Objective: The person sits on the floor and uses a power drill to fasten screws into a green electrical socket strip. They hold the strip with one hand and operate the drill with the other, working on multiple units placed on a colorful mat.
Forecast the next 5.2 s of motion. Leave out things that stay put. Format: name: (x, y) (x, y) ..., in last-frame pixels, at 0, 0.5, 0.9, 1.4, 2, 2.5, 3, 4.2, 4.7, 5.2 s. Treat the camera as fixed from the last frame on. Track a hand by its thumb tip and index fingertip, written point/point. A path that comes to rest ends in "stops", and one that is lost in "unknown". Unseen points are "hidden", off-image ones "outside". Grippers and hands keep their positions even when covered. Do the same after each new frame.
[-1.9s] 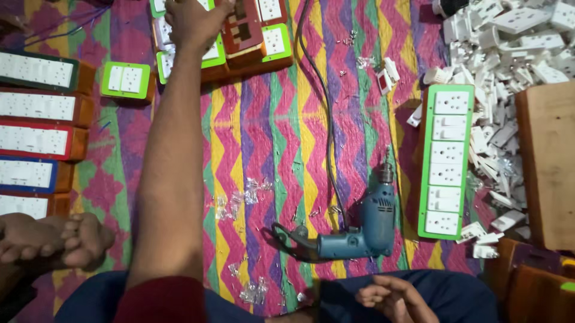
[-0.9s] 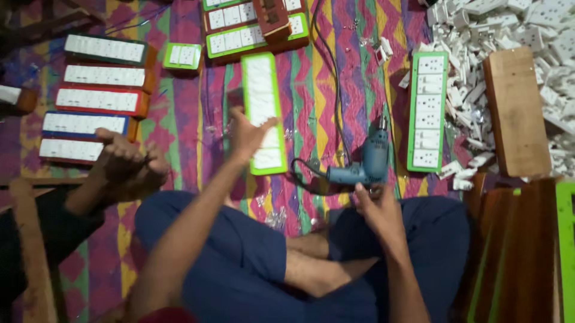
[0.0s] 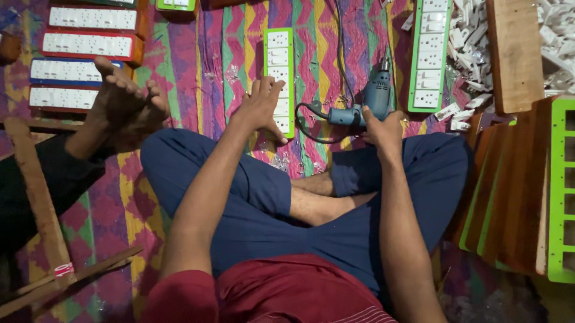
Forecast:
blue power drill: (376, 96) (376, 96) (375, 99) (377, 98) (528, 131) (353, 104) (330, 107) (327, 106) (325, 105) (310, 103)
green socket strip panel: (279, 81) (278, 82) (275, 81) (262, 71) (295, 68) (294, 81) (290, 82) (288, 81) (292, 84) (295, 88)
wooden socket box base: hidden hidden hidden (262, 109) (234, 83) stops
left hand: (283, 142)/(281, 83) (285, 133)/(279, 82) (293, 94)/(254, 57) (273, 79)/(245, 50) (289, 53)/(279, 47) (295, 60)/(297, 64) (275, 57)/(283, 64) (274, 55)/(286, 64) (281, 54)/(291, 68) (277, 67)/(281, 56)
right hand: (365, 108)/(385, 115) (368, 106)/(388, 115) (377, 102)/(374, 108) (390, 101)/(376, 108) (521, 165)/(531, 125) (373, 165)/(378, 133) (350, 164)/(355, 138) (346, 161)/(352, 141) (347, 161)/(349, 149) (344, 167)/(348, 138)

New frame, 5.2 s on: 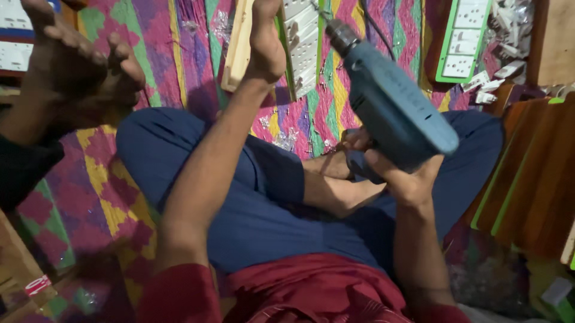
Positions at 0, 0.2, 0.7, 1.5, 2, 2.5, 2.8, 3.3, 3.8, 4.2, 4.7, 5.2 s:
blue power drill: (395, 106) (379, 111) (377, 114) (387, 112) (404, 97) (399, 98) stops
left hand: (282, 18)/(285, 1) (277, 9)/(286, 3) (275, 6)/(283, 9) (290, 23)/outside (276, 3)/outside outside outside/(299, 3) outside/(298, 7) outside/(296, 9) outside/(297, 5) outside/(293, 5) (273, 1)/outside
right hand: (368, 153)/(375, 118) (356, 156)/(365, 124) (357, 155)/(362, 134) (362, 159)/(370, 130) (377, 142)/(381, 114) (376, 144)/(378, 116) stops

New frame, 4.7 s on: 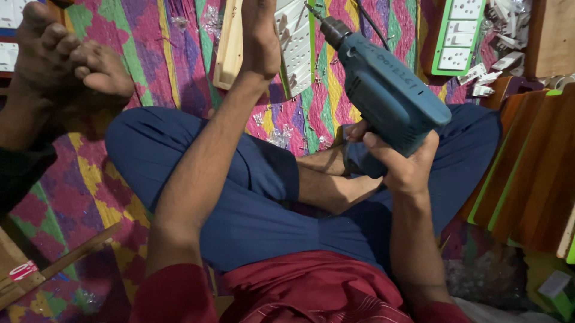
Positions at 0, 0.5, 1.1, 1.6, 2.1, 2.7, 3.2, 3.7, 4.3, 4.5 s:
blue power drill: (392, 92) (392, 91) (393, 91) (397, 91) (393, 96) (391, 95) (374, 96) stops
left hand: outside outside outside outside/(288, 2) outside/(277, 20) (272, 0)/outside outside/(292, 6) outside/(288, 7) (284, 2)/(287, 8) (286, 2)/(292, 5)
right hand: (367, 138)/(372, 109) (368, 139)/(372, 109) (367, 138)/(372, 108) (375, 136)/(376, 114) (370, 137)/(375, 114) (368, 134)/(374, 115) (354, 140)/(358, 116) stops

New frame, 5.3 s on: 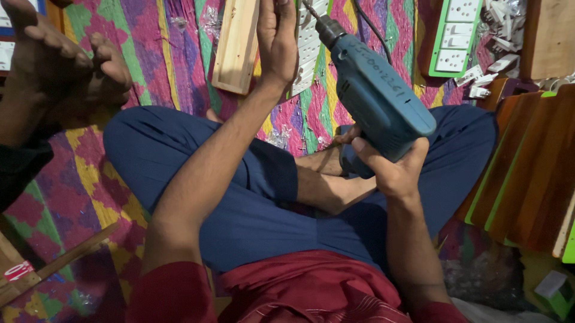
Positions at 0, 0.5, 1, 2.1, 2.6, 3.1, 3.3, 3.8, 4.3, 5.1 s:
blue power drill: (379, 95) (386, 95) (390, 96) (388, 84) (390, 84) (381, 87) (384, 83) (392, 88) (396, 87) (382, 84)
green socket strip panel: (308, 48) (310, 47) (311, 48) (302, 46) (302, 45) (300, 48) (306, 51) (310, 52) (310, 54) (294, 50)
left hand: (288, 2)/outside (292, 2)/(300, 2) (297, 10)/(301, 18) outside/(291, 9) outside outside (306, 4)/outside (319, 20)/(304, 0) (320, 22)/(304, 11) (295, 14)/(291, 9)
right hand: (356, 140)/(362, 115) (361, 138)/(365, 117) (364, 137)/(366, 120) (365, 127)/(369, 105) (366, 129)/(370, 107) (362, 124)/(366, 107) (363, 123)/(368, 104) (374, 132)/(374, 110) (380, 126)/(376, 112) (369, 120)/(365, 98)

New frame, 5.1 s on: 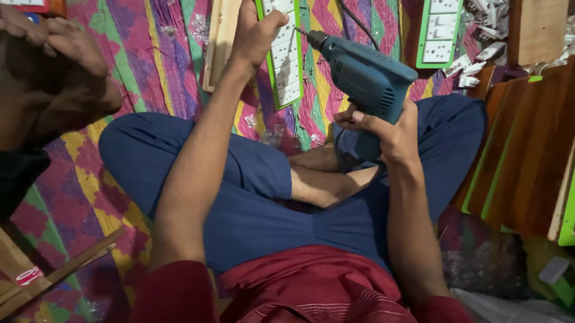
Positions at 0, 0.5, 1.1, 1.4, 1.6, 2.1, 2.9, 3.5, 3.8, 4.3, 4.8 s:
blue power drill: (370, 79) (369, 79) (371, 79) (375, 79) (374, 78) (376, 77) (373, 74) (381, 73) (380, 70) (381, 80) (362, 88)
green socket strip panel: (284, 52) (287, 56) (288, 56) (287, 58) (284, 56) (307, 59) (304, 73) (298, 75) (296, 78) (294, 87) (270, 86)
left hand: (283, 16)/(279, 11) (287, 17)/(282, 17) (288, 17)/(281, 20) (288, 18)/(286, 21) (284, 16)/(285, 20) (297, 43)/(301, 6) (302, 62)/(299, 50) (298, 63)/(295, 55) (293, 66)/(295, 58) (299, 78)/(293, 56) (289, 71)/(282, 74)
right hand: (359, 115)/(355, 94) (356, 115)/(355, 100) (360, 114)/(357, 99) (365, 112)/(361, 103) (364, 113)/(360, 101) (368, 109)/(362, 101) (370, 102)/(361, 97) (380, 97)/(373, 89) (380, 93)/(372, 88) (379, 105)/(370, 96) (363, 113)/(353, 105)

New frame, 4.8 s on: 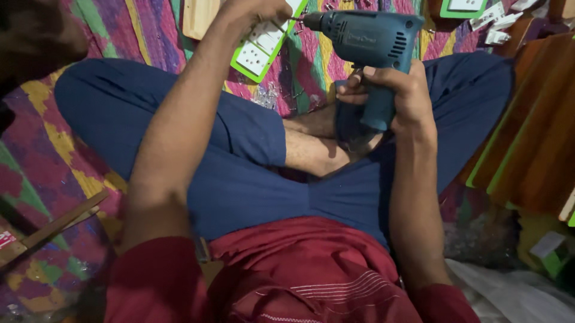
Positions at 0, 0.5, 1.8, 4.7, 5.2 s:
blue power drill: (372, 40) (370, 41) (359, 42) (376, 22) (366, 31)
left hand: (288, 17)/(280, 21) (280, 15)/(273, 24) (281, 27)/(271, 27) unknown
right hand: (370, 70)/(360, 61) (366, 72)/(358, 62) (352, 68)/(346, 67) (365, 53)/(357, 42) (362, 70)/(354, 57)

